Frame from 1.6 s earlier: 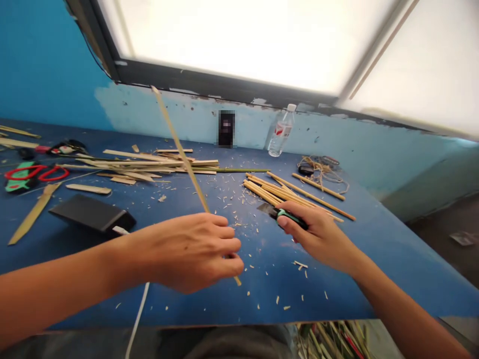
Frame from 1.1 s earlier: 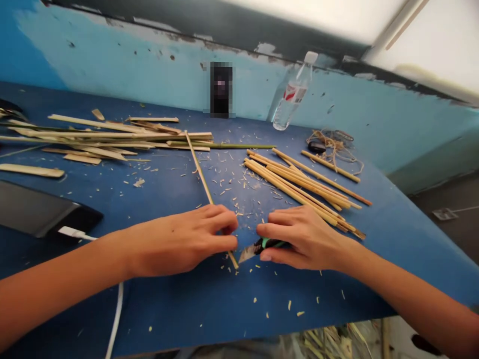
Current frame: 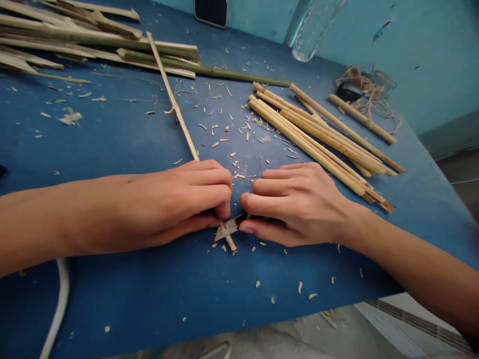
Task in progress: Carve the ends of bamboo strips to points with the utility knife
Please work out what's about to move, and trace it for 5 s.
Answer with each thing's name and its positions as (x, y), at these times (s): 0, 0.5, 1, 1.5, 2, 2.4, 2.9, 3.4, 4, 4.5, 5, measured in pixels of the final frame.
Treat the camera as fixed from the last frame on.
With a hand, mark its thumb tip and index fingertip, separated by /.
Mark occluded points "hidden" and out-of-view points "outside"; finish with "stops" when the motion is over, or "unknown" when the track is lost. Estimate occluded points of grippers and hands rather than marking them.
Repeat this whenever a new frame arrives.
green and black utility knife: (243, 218) (242, 218) (247, 230) (249, 233) (255, 240) (241, 222) (239, 221) (248, 238) (323, 209) (283, 166) (319, 201)
long green-backed bamboo strip: (191, 145) (190, 145) (187, 146) (184, 149) (184, 150) (183, 146) (184, 146) (184, 145) (172, 135) (134, 226) hidden
left hand: (221, 217)/(219, 228) (223, 219)/(219, 230) (223, 221)/(219, 229) (226, 223)/(221, 234) (220, 222)/(219, 233) (220, 221)/(222, 229) (219, 217)/(220, 223) (218, 218)/(217, 222) (213, 215)/(237, 246) unknown
right hand: (242, 228)/(249, 212) (243, 228)/(253, 214) (246, 238)/(260, 222) (249, 242)/(267, 229) (254, 247)/(271, 231) (239, 225)/(245, 213) (242, 220)/(243, 217) (248, 234)/(259, 232) (311, 228)/(302, 205) (285, 174)/(264, 158) unknown

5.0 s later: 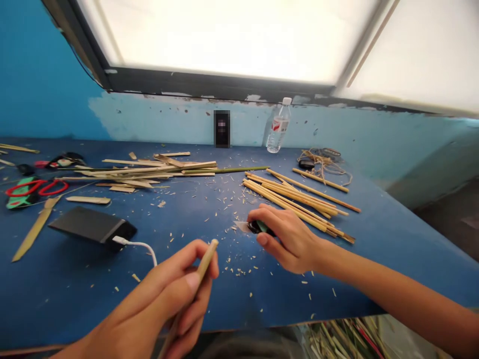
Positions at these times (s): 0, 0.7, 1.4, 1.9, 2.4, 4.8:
green and black utility knife: (261, 227) (251, 247) (251, 250) (250, 250) (250, 249) (247, 251)
long green-backed bamboo strip: (187, 299) (226, 257) (225, 256) (222, 256) hidden (221, 260)
left hand: (192, 271)/(206, 278) (241, 252)/(239, 254) (239, 247)/(230, 268) (239, 242)/(232, 261) unknown
right hand: (257, 239)/(249, 227) (239, 254)/(243, 247) (238, 258)/(245, 254) (238, 257)/(241, 253) (239, 253)/(245, 255) (238, 256)/(241, 252)

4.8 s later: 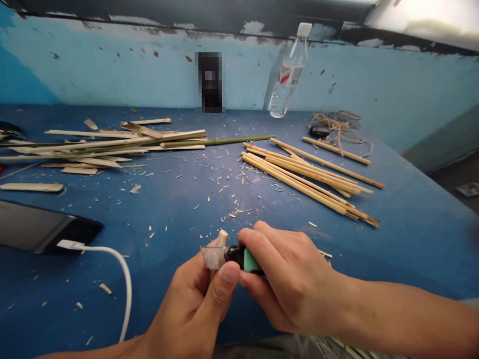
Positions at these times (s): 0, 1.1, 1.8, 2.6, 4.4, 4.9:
green and black utility knife: (250, 260) (249, 247) (250, 254) (294, 192) (248, 259) (247, 263)
long green-backed bamboo strip: (213, 271) hidden (211, 269) (209, 283) (202, 285) (201, 289)
right hand: (238, 275)/(241, 257) (237, 262)/(235, 241) (237, 265)/(241, 248) (265, 197)/(269, 183) (243, 286)/(232, 238) (242, 293)/(235, 247)

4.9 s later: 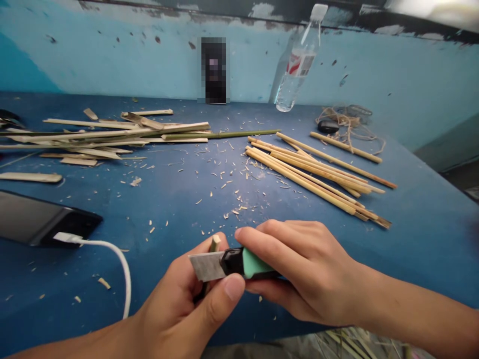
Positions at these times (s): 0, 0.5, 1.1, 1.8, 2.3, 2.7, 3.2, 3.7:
green and black utility knife: (252, 263) (249, 254) (261, 244) (254, 264) (249, 259) (258, 256) (254, 256) (255, 258)
long green-backed bamboo strip: (202, 289) (206, 274) (200, 287) (205, 288) (205, 280) (205, 284) (207, 279) (208, 284)
left hand: (238, 272)/(240, 281) (238, 261)/(232, 285) (239, 276)/(206, 293) (239, 272)/(237, 257) (243, 259)/(224, 305) (238, 271)/(231, 266) (235, 263)/(234, 287) (232, 269)/(236, 248)
right hand: (247, 296)/(239, 245) (242, 273)/(240, 236) (251, 267)/(244, 229) (251, 291)/(237, 247) (245, 266)/(241, 229) (249, 278)/(243, 236) (249, 281)/(241, 241) (249, 287)/(239, 248)

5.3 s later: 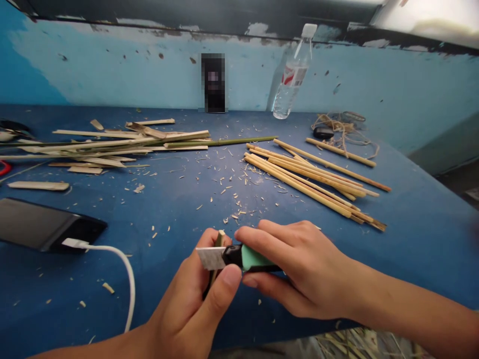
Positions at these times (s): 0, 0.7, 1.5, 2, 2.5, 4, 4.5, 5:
green and black utility knife: (251, 257) (249, 257) (256, 251) (254, 254) (253, 251) (265, 218) (268, 216) (272, 214)
long green-backed bamboo strip: hidden (211, 272) (210, 278) (211, 276) hidden (164, 297) (133, 325) (149, 315)
right hand: (245, 280)/(239, 244) (243, 279)/(240, 245) (249, 273)/(240, 236) (250, 277)/(239, 241) (245, 270)/(240, 235) (257, 228)/(256, 208) (264, 226)/(259, 207) (270, 221)/(262, 203)

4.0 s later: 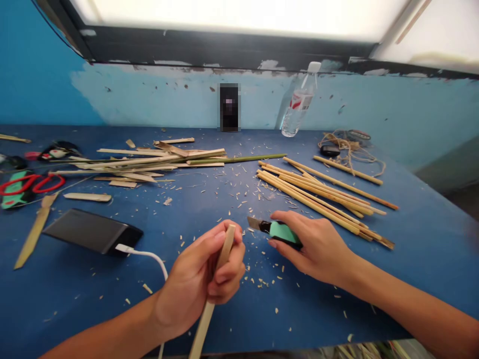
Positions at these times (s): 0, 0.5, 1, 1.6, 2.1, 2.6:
green and black utility knife: (281, 232) (284, 231) (288, 230) (290, 235) (295, 216) (271, 219)
long green-backed bamboo strip: (213, 294) (196, 312) (202, 308) (222, 294) (221, 291) (218, 306)
left hand: (230, 231)/(241, 245) (224, 223)/(233, 242) (228, 233)/(231, 257) (252, 257)/(238, 263) (252, 263)/(238, 270) (249, 255)/(240, 262)
right hand: (274, 242)/(273, 223) (281, 240)/(276, 222) (286, 236)/(279, 219) (288, 242)/(277, 224) (295, 211)/(293, 225) (277, 234)/(265, 209)

